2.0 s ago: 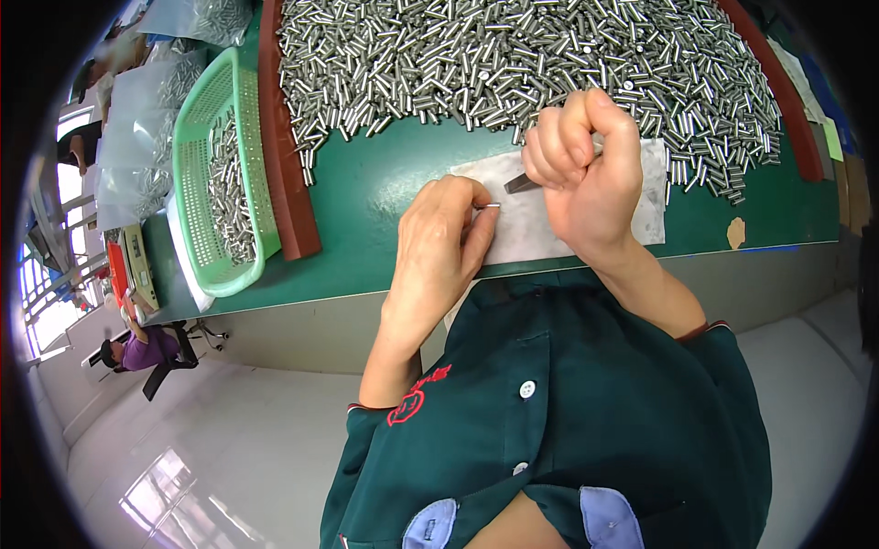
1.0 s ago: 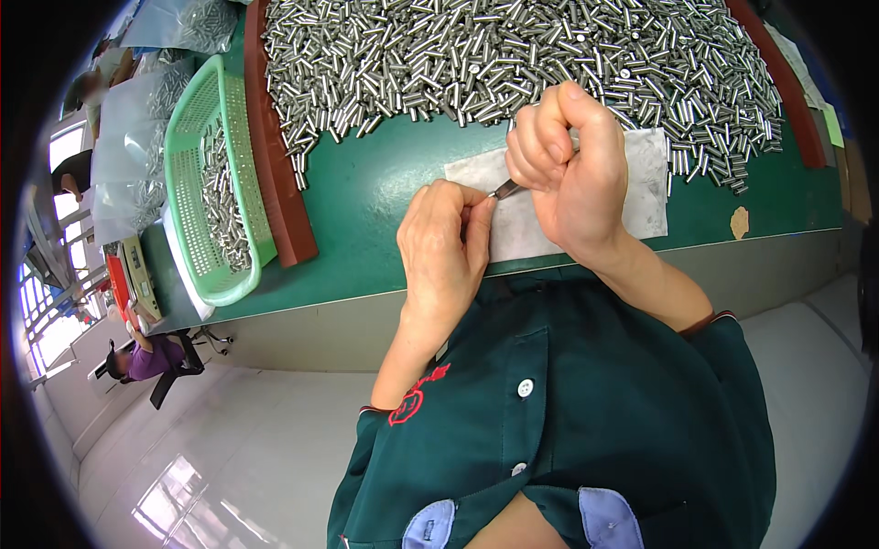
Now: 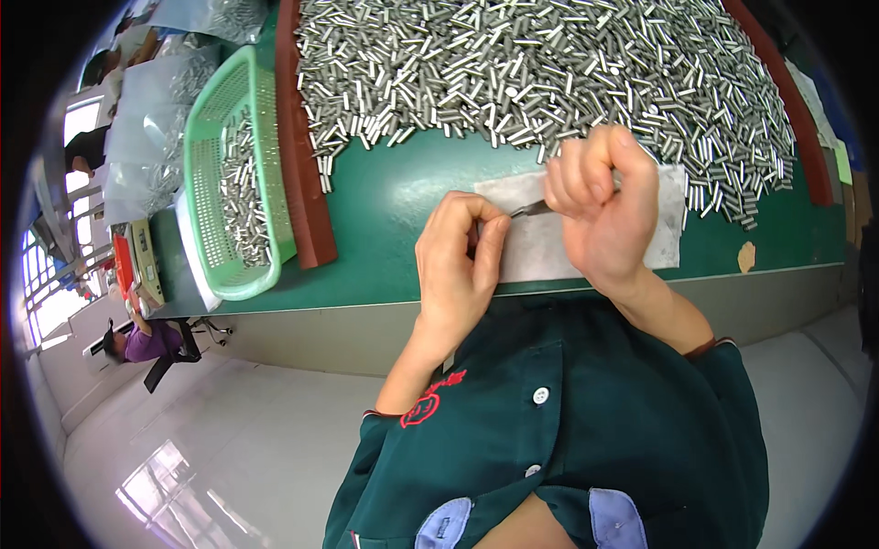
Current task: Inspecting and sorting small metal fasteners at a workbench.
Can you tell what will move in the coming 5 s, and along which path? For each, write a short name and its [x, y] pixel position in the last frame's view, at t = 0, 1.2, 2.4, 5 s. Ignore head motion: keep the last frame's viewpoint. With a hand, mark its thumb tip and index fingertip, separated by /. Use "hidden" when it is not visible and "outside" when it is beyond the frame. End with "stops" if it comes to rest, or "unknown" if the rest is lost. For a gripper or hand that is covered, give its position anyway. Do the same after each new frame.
small steel pin: hidden [403, 132] [408, 165] [406, 196]
left hand: [498, 223]/[487, 223] [393, 139]/[387, 147] [405, 171]/[395, 166] [369, 151]/[395, 168]

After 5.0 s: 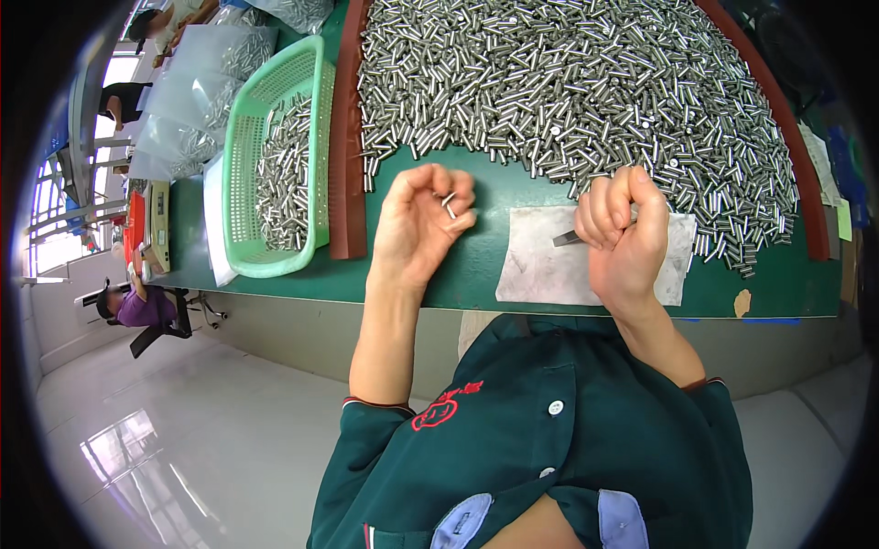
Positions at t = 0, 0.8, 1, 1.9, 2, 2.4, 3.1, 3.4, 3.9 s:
small steel pin: [449, 209] [466, 165] [478, 178] [535, 238] [534, 238] [535, 238] [503, 215] [496, 201] hidden
left hand: [422, 162]/[443, 182] [458, 177]/[452, 173] [470, 190]/[465, 183] [518, 244]/[514, 241] [518, 245]/[514, 241] [520, 246]/[515, 242] [494, 217]/[499, 210] [482, 200]/[500, 180] [431, 169]/[422, 167]

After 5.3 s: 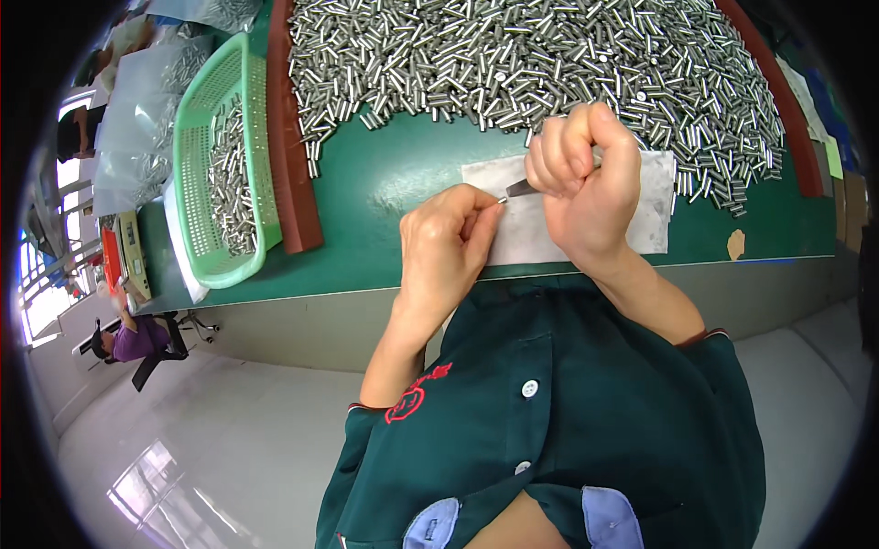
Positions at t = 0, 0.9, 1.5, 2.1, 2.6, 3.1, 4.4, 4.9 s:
small steel pin: [501, 200] [503, 204] [504, 203] [455, 187] [441, 177] [432, 174] hidden hidden
small steel pin: hidden hidden hidden hidden hidden hidden [381, 146] [398, 154]
left hand: [489, 207]/[483, 207] [491, 212]/[482, 213] [492, 212]/[484, 215] [443, 185]/[457, 176] [422, 172]/[440, 162] [401, 169]/[422, 172] [376, 155]/[370, 152] [394, 158]/[397, 155]
right hand: [590, 110]/[585, 171] [584, 111]/[585, 173] [563, 124]/[558, 188] [560, 119]/[559, 185] [556, 119]/[559, 184] unknown

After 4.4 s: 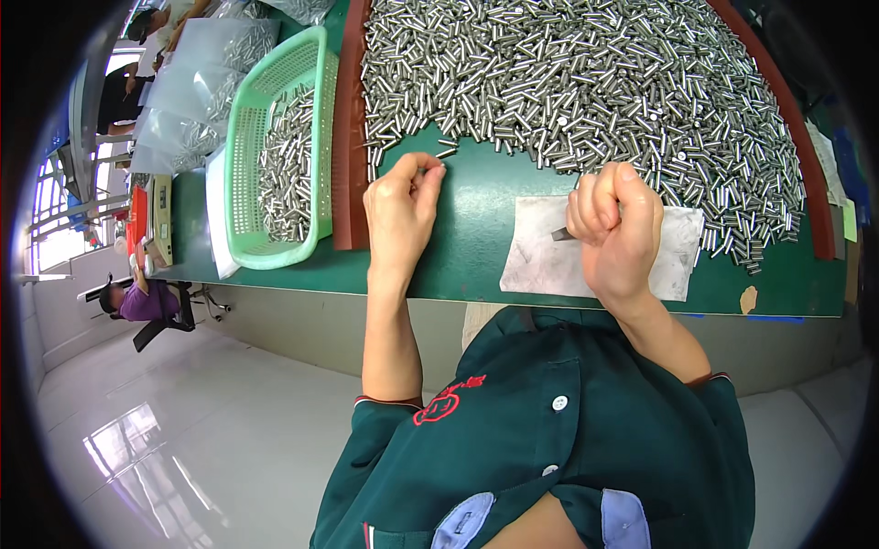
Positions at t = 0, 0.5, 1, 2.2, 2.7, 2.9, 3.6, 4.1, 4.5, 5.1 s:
small steel pin: [441, 165] [460, 176] [452, 171] [547, 234] [547, 235] [547, 235] [547, 236] [548, 236] [544, 231] hidden
left hand: [436, 172]/[430, 168] [456, 179]/[458, 176] [439, 170]/[452, 173] [539, 239]/[531, 239] unknown

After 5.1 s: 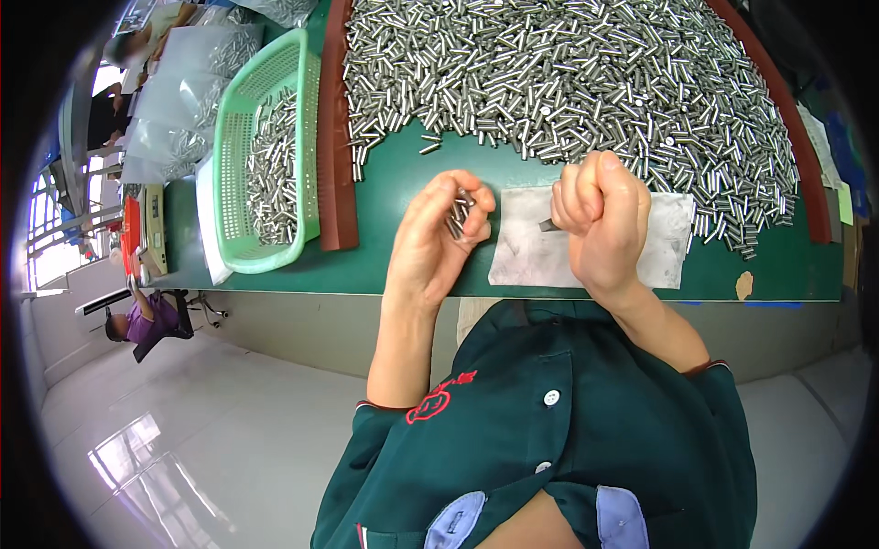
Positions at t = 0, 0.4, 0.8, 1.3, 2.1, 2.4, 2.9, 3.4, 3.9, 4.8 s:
small steel pin: hidden hidden hidden [420, 142] [459, 164] [455, 166] [456, 165] [453, 166] [451, 162] [514, 219]
left hand: [444, 175]/[473, 182] [431, 153]/[415, 153] [443, 133]/[407, 164] [419, 154]/[408, 148] [456, 173]/[453, 161] [454, 174]/[450, 161] [455, 172]/[452, 159] [452, 173]/[450, 161] [447, 169]/[447, 160] [511, 225]/[502, 221]

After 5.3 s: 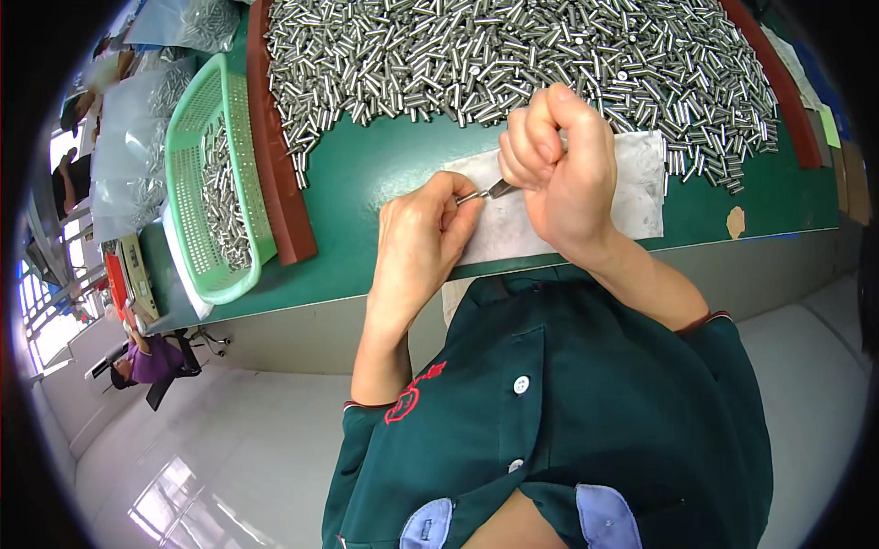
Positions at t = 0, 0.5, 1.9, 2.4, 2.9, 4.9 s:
small steel pin: [471, 196] [471, 196] [399, 180] hidden hidden hidden
small steel pin: hidden hidden hidden [361, 116] [387, 136] [482, 194]
left hand: [472, 207]/[462, 201] [470, 205]/[458, 200] [376, 177]/[402, 165] [363, 121]/[351, 124] [389, 142]/[384, 139] [474, 205]/[465, 207]

